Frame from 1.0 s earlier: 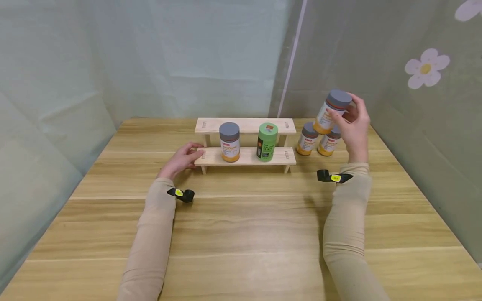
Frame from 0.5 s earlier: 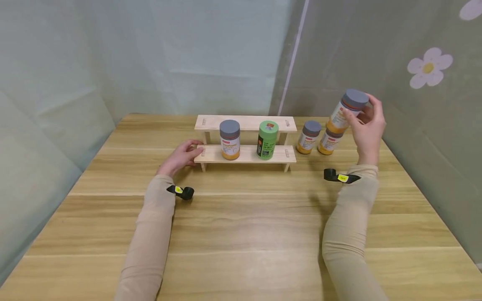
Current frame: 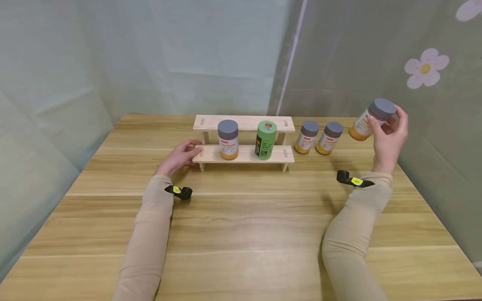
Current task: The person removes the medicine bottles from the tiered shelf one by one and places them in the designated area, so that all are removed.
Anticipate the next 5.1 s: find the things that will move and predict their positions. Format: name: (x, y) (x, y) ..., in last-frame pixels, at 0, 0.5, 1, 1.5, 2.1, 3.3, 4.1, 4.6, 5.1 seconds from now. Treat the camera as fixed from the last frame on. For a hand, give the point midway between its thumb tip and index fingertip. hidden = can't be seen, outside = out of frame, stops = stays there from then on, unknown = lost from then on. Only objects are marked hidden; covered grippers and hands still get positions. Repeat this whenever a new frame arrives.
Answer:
gray-capped medicine bottle with white and orange label: (371, 120) (367, 128) (356, 138) stops
right hand: (372, 110) (365, 117) (354, 128) (352, 131) (353, 132) (368, 115) (334, 104) (319, 102) (291, 109)

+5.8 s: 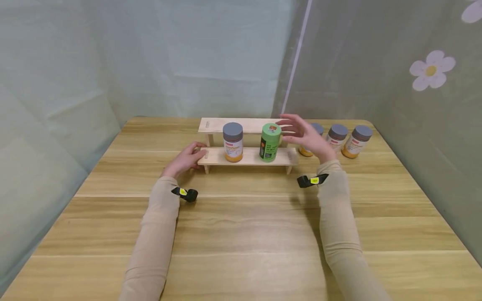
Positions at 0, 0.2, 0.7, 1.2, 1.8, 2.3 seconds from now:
right hand: (273, 127) (269, 127) (262, 132) (263, 132) (264, 132) (268, 130)

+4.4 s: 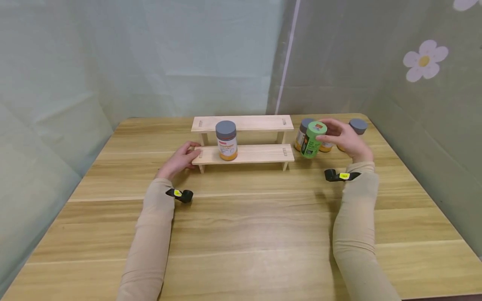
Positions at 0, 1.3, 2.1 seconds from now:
green medicine bottle: (313, 140) (310, 150) (310, 149)

